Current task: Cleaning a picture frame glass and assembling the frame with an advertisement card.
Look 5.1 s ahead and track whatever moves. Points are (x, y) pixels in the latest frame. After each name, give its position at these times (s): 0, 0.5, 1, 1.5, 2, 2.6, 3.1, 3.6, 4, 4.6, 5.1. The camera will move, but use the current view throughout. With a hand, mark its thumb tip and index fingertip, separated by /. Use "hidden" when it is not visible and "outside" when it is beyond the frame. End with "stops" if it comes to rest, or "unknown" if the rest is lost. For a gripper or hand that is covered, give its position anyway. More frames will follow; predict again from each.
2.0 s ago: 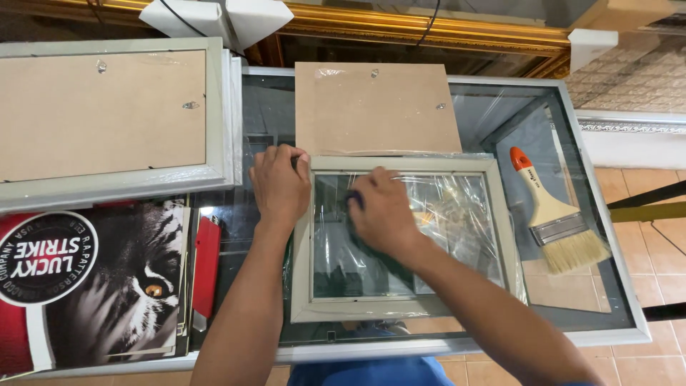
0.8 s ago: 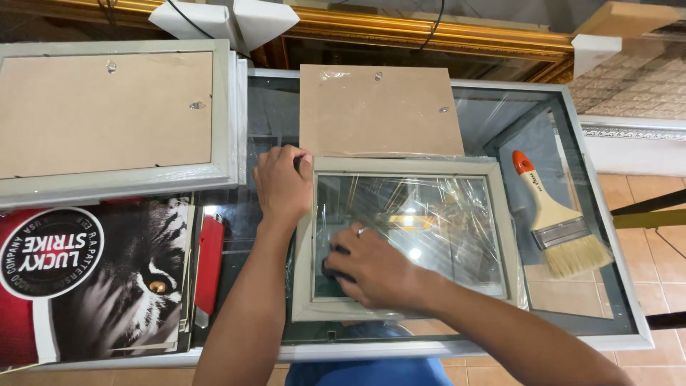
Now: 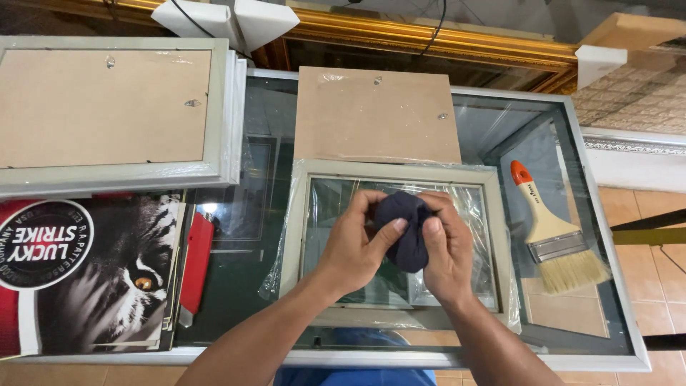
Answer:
dark navy cleaning cloth: (404, 228) (386, 221) (394, 235) (310, 198) (488, 211) (358, 218) (431, 228) (438, 226) (388, 237) (479, 254) (347, 255)
left hand: (399, 222)/(389, 203) (372, 204)/(375, 201) (381, 228)/(393, 206) (310, 183)/(292, 180) (489, 200)/(475, 192) (359, 198)/(342, 195) (436, 214)/(423, 215) (439, 213)/(428, 215) (390, 222)/(379, 226) (485, 234)/(475, 234) (343, 254)/(339, 246)
right hand: (431, 217)/(408, 201) (397, 232)/(405, 208) (411, 222)/(404, 187) (471, 188)/(473, 176) (512, 168)/(475, 165) (506, 167)/(476, 166) (507, 165)/(473, 165) (518, 166)/(474, 164) (511, 168)/(473, 165) stops

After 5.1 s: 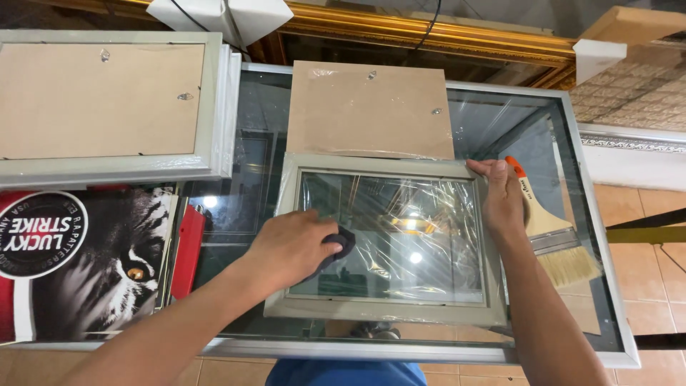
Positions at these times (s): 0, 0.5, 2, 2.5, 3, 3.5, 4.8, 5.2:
dark navy cleaning cloth: (339, 244) (463, 292) (482, 199) (460, 232) (445, 286) (420, 282) (365, 283) (350, 202)
left hand: (334, 243)/(332, 235) (457, 296)/(463, 281) (471, 188)/(464, 193) (453, 227)/(444, 229) (441, 288)/(434, 274) (416, 285)/(411, 273) (359, 296)/(351, 275) (348, 208)/(338, 191)
right hand: (501, 158)/(469, 157) (495, 159)/(469, 158) (506, 164)/(465, 158) (470, 173)/(461, 161) (465, 171)/(461, 163) (459, 172)/(462, 165) stops

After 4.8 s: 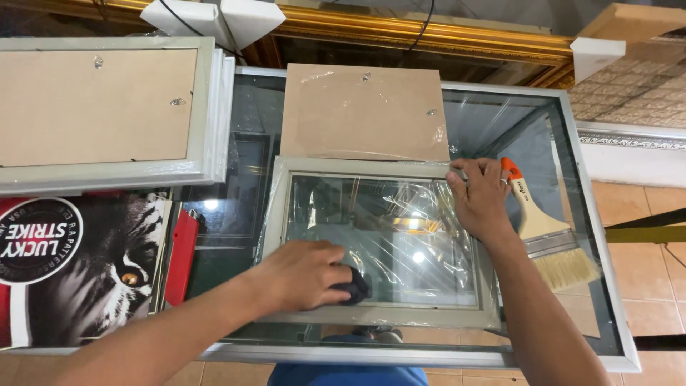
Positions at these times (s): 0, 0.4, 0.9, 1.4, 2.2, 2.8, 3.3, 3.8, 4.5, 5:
dark navy cleaning cloth: (353, 285) (337, 205) (339, 207) (478, 200) (441, 222) (330, 226) (423, 232) (413, 230) (340, 238) (397, 256)
left hand: (347, 299)/(339, 278) (335, 211)/(326, 194) (338, 206)/(325, 194) (479, 194)/(462, 195) (434, 193)/(425, 192) (325, 202)/(309, 205) (424, 209)/(412, 207) (410, 212)/(401, 211) (337, 221)/(322, 222) (399, 242)/(385, 239)
right hand: (447, 172)/(452, 165) (448, 174)/(453, 168) (448, 177)/(452, 167) (495, 157)/(466, 156) (489, 161)/(457, 159) (486, 164)/(456, 161) (488, 165)/(457, 161) (491, 159)/(459, 161) (493, 159)/(461, 160) (485, 157)/(457, 160)

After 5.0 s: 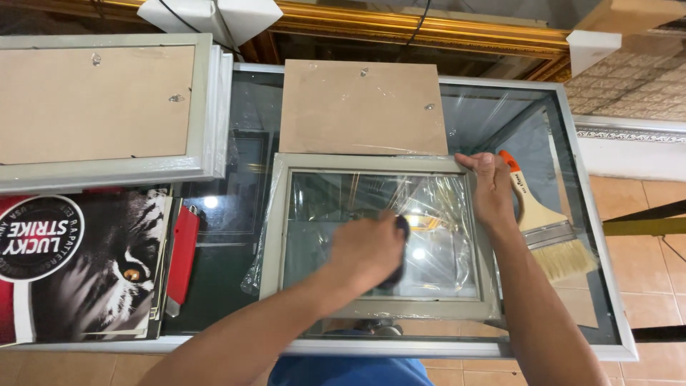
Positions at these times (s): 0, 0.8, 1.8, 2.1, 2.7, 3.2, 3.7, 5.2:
dark navy cleaning cloth: (398, 249) (406, 247) (310, 205) (422, 198) (474, 176) (451, 196) (295, 180) (402, 195)
left hand: (400, 235)/(386, 233) (410, 233)/(396, 234) (311, 188)/(298, 192) (418, 184)/(411, 191) (472, 161)/(466, 168) (277, 157)/(269, 156) (286, 161)/(277, 161) (282, 158)/(275, 158)
right hand: (485, 150)/(457, 153) (484, 153)/(464, 157) (487, 155)/(469, 162) (489, 154)/(460, 156) (491, 174)/(481, 149) (446, 210)/(462, 188) (308, 189)/(302, 175) (402, 207)/(411, 197)

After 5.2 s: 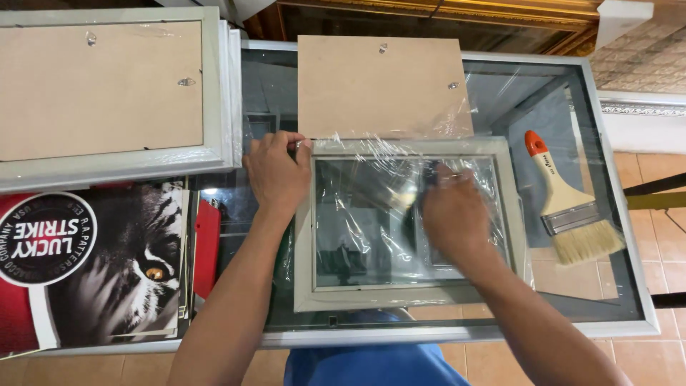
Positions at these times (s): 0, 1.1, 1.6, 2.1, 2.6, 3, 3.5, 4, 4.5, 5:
dark navy cleaning cloth: (432, 180) (387, 68) (331, 265) (358, 269) (386, 217) (404, 246) (424, 203) (469, 183) (332, 171) (358, 272)
right hand: (433, 192)/(440, 181) (392, 61)/(394, 47) (349, 279)/(322, 263) (370, 279)/(344, 274) (394, 225)/(370, 218) (414, 254)/(388, 251) (434, 209)/(412, 201) (470, 194)/(456, 175) (341, 185)/(334, 165) (365, 280)/(343, 273)

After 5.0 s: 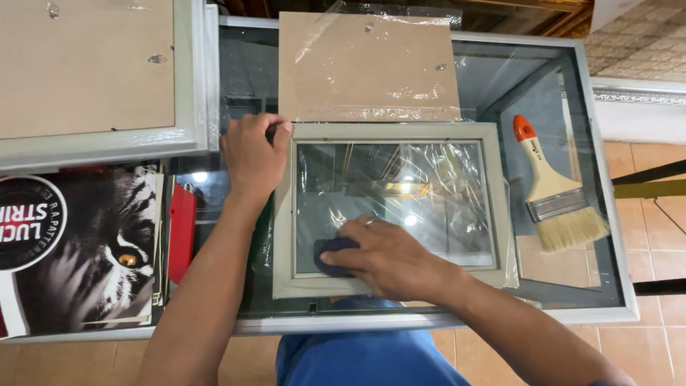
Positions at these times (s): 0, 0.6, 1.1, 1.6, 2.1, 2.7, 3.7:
dark navy cleaning cloth: (333, 256) (301, 169) (490, 159) (570, 81) (586, 96) stops
wide paintbrush with orange-tipped handle: (551, 186) (551, 186) (551, 186) (551, 186) (573, 167) (459, 134) (525, 257)
left hand: (288, 127)/(284, 127) (292, 127)/(285, 125) (292, 125)/(287, 126) (296, 141)/(281, 117) (292, 174)/(277, 149) (293, 171)/(277, 146) (298, 182)/(283, 143)
right hand: (347, 265)/(324, 259) (306, 188)/(311, 170) (483, 156)/(487, 144) (539, 90)/(576, 59) (558, 154)/(575, 157) (452, 123)/(450, 112) (531, 270)/(505, 258)

